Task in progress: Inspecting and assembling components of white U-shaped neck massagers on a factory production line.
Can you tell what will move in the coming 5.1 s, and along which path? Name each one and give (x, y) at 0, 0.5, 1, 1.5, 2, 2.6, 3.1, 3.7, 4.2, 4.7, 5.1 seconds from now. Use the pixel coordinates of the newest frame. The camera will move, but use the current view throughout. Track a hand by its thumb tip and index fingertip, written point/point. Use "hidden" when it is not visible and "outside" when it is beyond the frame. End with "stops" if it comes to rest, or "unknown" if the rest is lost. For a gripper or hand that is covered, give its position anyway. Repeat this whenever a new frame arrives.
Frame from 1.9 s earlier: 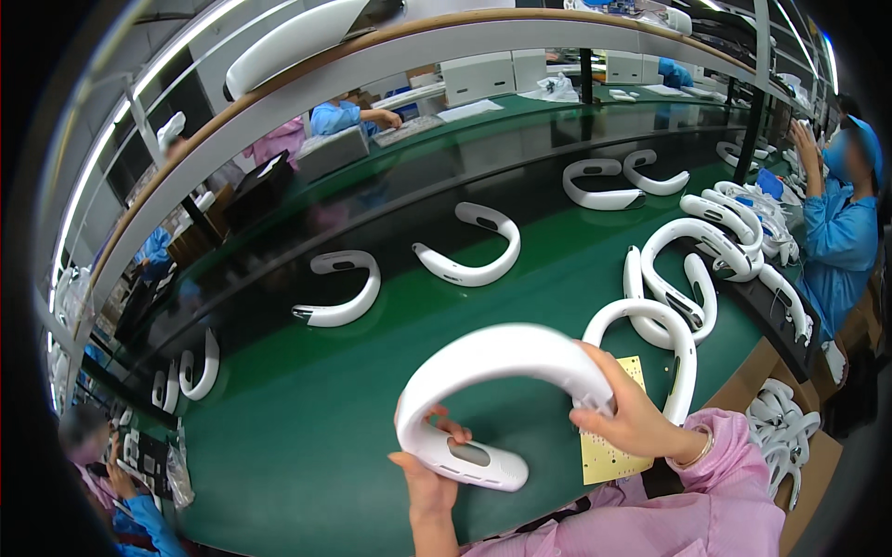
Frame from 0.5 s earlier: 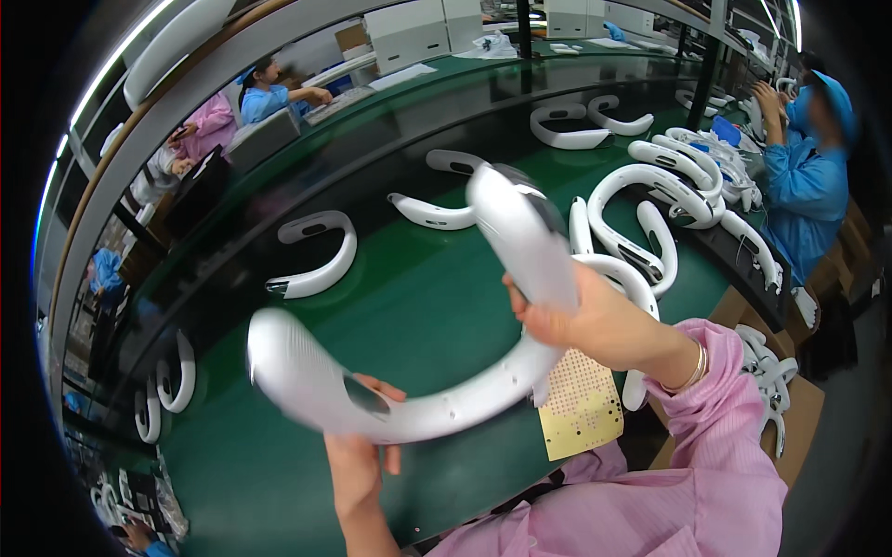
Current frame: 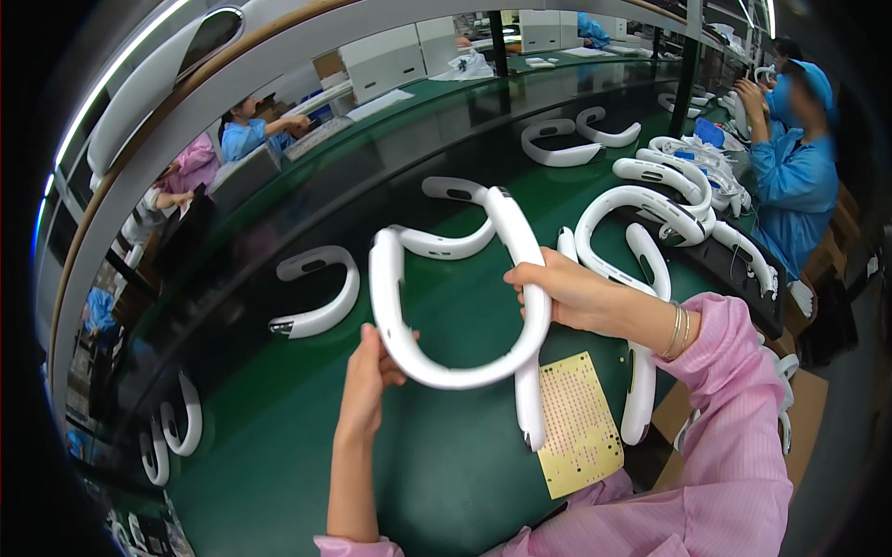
white U-shaped neck massager: (457, 377) (335, 316) (337, 339) (269, 320) (254, 340) (249, 361) stops
white U-shaped neck massager: (486, 234) (486, 234) (486, 234) (486, 234) (540, 187) (470, 341) (241, 530) (231, 502) hidden hidden hidden
left hand: (366, 325)/(406, 332) (368, 318)/(369, 280) (366, 329)/(372, 310) (281, 329)/(286, 325) (252, 341)/(235, 330) (470, 460)/(460, 418) (302, 537)/(340, 492) (324, 536)/(355, 483) (329, 538)/(348, 474) (307, 485)/(323, 461) (299, 476)/(315, 451)
right hand: (505, 279)/(513, 269) (549, 220)/(496, 298) (532, 428)/(498, 398) (412, 374)/(388, 362) (519, 221)/(516, 204) (509, 420)/(468, 373) (503, 415)/(467, 419) (497, 423)/(492, 366) outside/(399, 515) (459, 542)/(421, 517) (443, 539)/(407, 513)

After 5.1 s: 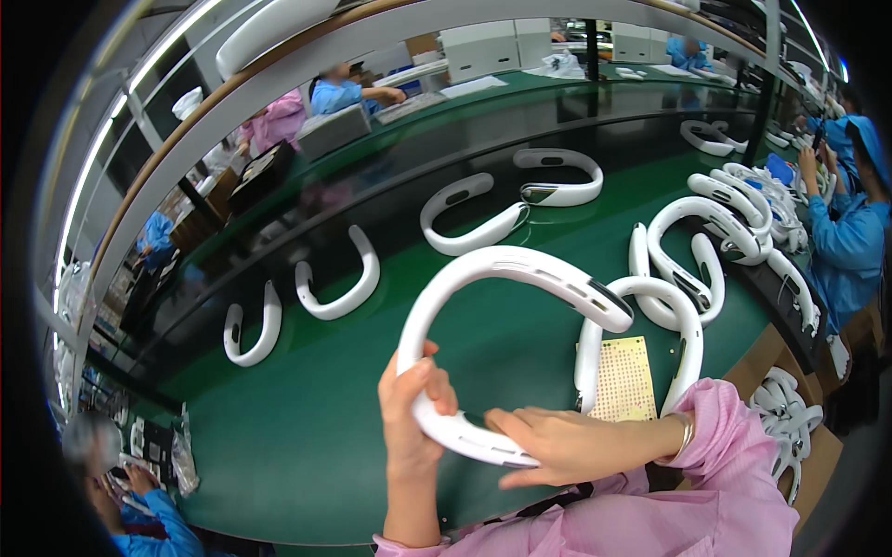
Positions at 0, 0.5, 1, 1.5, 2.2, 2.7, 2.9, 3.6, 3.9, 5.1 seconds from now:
white U-shaped neck massager: (425, 306) (547, 285) (595, 343) (614, 340) (454, 167) (533, 174) stops
white U-shaped neck massager: (596, 180) (596, 180) (596, 180) (596, 180) (596, 180) (641, 155) (632, 161) (369, 442) (335, 486) (331, 489)
white U-shaped neck massager: (332, 311) (332, 311) (332, 311) (332, 311) (332, 311) (332, 311) (332, 311) (332, 311) (471, 247) (489, 430)
white U-shaped neck massager: (245, 359) (245, 359) (245, 359) (245, 359) (245, 359) (245, 359) (245, 359) (245, 359) (245, 359) (404, 328)
left hand: (421, 363)/(434, 348) (417, 345)/(458, 330) (454, 412)/(436, 373) (403, 326)/(454, 342) (482, 321)/(491, 316) (501, 341)/(507, 339) (503, 335)/(509, 334) (416, 427)/(380, 435) (365, 476)/(346, 467) (274, 412)/(336, 381)
right hand: (521, 456)/(499, 422) (582, 363)/(582, 331) (592, 336)/(587, 289) (566, 296)/(571, 279) (528, 215)/(530, 228) (616, 192)/(616, 176) (613, 160)/(623, 150) (535, 260)/(525, 259) (492, 255)/(479, 243) (529, 368)/(504, 261)

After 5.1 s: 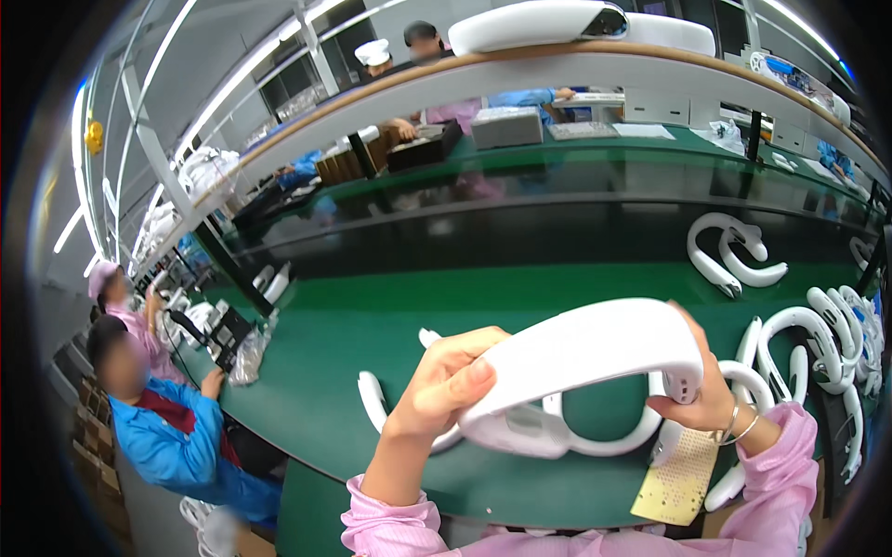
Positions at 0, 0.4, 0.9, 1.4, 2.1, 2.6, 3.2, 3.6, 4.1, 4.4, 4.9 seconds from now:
white U-shaped neck massager: (613, 331) (568, 400) (511, 415) (570, 334) (598, 356) (584, 357) (528, 376) (643, 446) (600, 511) (562, 530) (514, 416)
left hand: (471, 360)/(516, 355) (476, 490)/(530, 435) (436, 494)/(489, 452) (504, 422)/(557, 402) (532, 450)/(581, 420) (503, 439)/(504, 394) (531, 428)/(544, 414) (516, 474)/(551, 444) (517, 505)/(514, 459) (477, 418)/(523, 435) (537, 407)/(526, 386)
right hand: (649, 403)/(667, 309) (653, 480)/(645, 448) (611, 501)/(605, 475) (638, 437)/(632, 419) (654, 445)/(642, 429) (635, 453)/(648, 413) (602, 499)/(617, 418) (664, 492)/(695, 468) (679, 474)/(694, 425) (683, 421)/(656, 419) (618, 400)/(620, 371)

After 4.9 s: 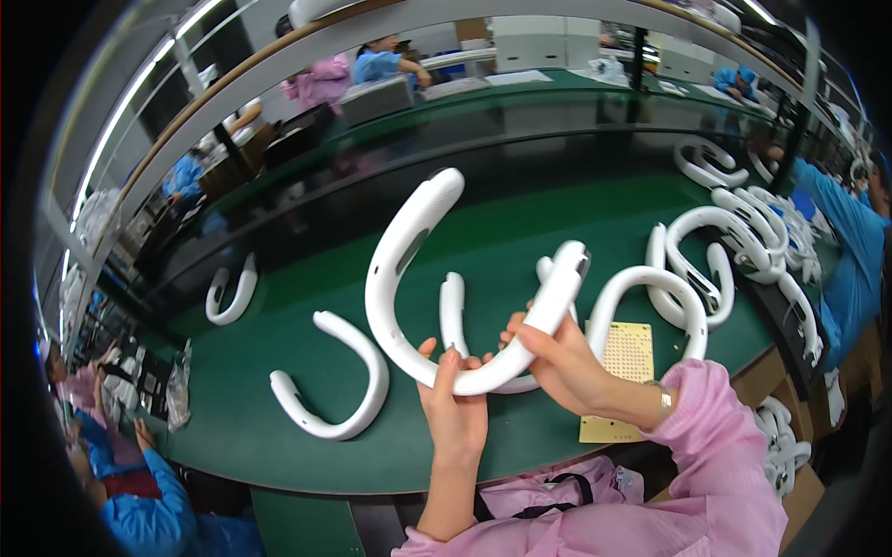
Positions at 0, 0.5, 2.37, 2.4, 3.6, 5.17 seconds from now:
white U-shaped neck massager: (513, 384) (513, 384) (525, 280) (527, 279) (522, 229) (538, 260)
white U-shaped neck massager: (425, 370) (406, 306) (671, 144) stops
left hand: (448, 355)/(433, 338) (422, 340)/(416, 317) (428, 381)/(473, 354) (431, 375)/(474, 348) (492, 378)/(511, 320) (512, 365)/(546, 335)
right hand: (527, 325)/(524, 298) (552, 411)/(527, 381) (619, 371)/(609, 334) (622, 369)/(612, 332) (553, 452)/(524, 402) (577, 346)/(556, 348)

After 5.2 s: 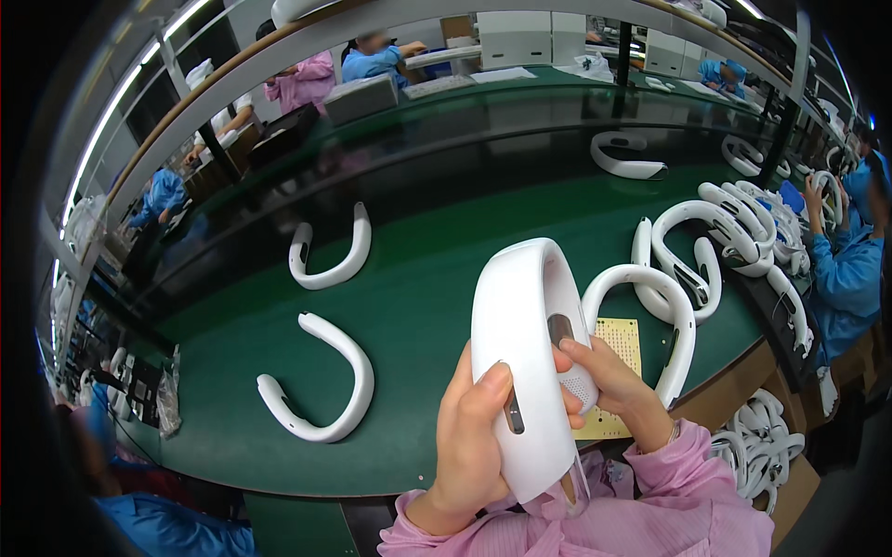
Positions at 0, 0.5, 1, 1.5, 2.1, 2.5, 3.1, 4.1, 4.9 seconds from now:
white U-shaped neck massager: (523, 255) (545, 259) (517, 272) (595, 300) (571, 400) (542, 385) (518, 159) (567, 162) (567, 162)
white U-shaped neck massager: (318, 281) (318, 281) (318, 281) (318, 281) (318, 281) (318, 281) (441, 237) (600, 244) (554, 257)
left hand: (492, 361)/(529, 331) (454, 374)/(420, 321) (491, 338)/(506, 314) (454, 380)/(467, 341) (410, 317)/(464, 329) (406, 307)/(456, 305) (439, 258)/(431, 234) (458, 372)/(512, 348) (459, 356)/(515, 339)
right hand: (564, 342)/(544, 344) (614, 346)/(605, 315) (590, 433)/(563, 335) (633, 338)/(653, 292) (633, 256)/(604, 292) (598, 292)/(593, 277) (554, 200)/(549, 213) (610, 352)/(597, 341) (595, 351)/(581, 346)

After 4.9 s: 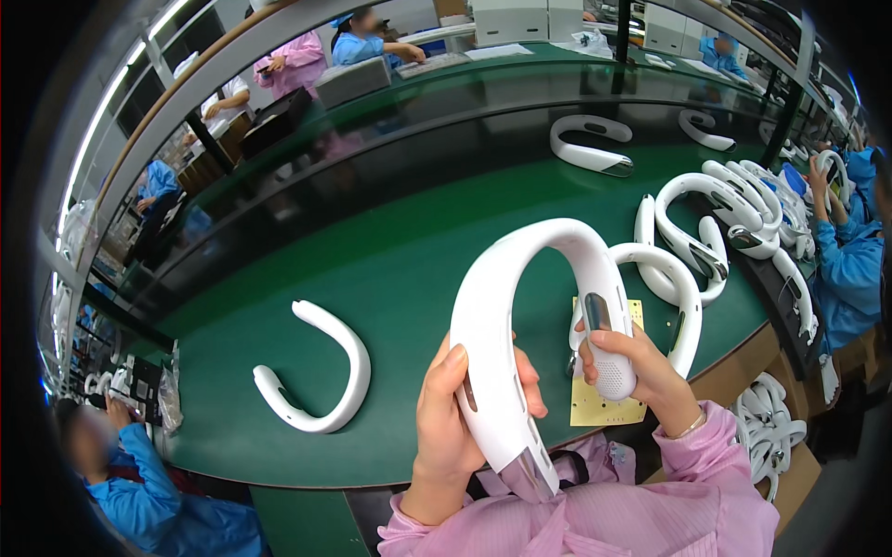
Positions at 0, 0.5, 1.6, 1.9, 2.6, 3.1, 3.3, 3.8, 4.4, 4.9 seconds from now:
white U-shaped neck massager: (537, 235) (534, 233) (482, 276) (486, 272) (505, 265) (551, 260) (538, 270) (678, 291) (583, 381) (552, 412)
left hand: (445, 344)/(506, 325) (463, 324)/(526, 314) (480, 334)/(485, 309) (480, 319)/(485, 301) (461, 370)/(453, 315) (484, 338)/(492, 321) (477, 359)/(491, 338) (482, 439)/(476, 348) (417, 337)/(471, 324) (448, 354)/(496, 318)
right hand: (596, 336)/(581, 330) (591, 334)/(572, 334) (547, 453)/(531, 411) (539, 447)/(532, 403) (643, 309)/(615, 304) (581, 363)/(563, 356) (602, 337)/(621, 290) (634, 333)/(647, 283) (645, 259)/(608, 283) (640, 278)/(602, 295)

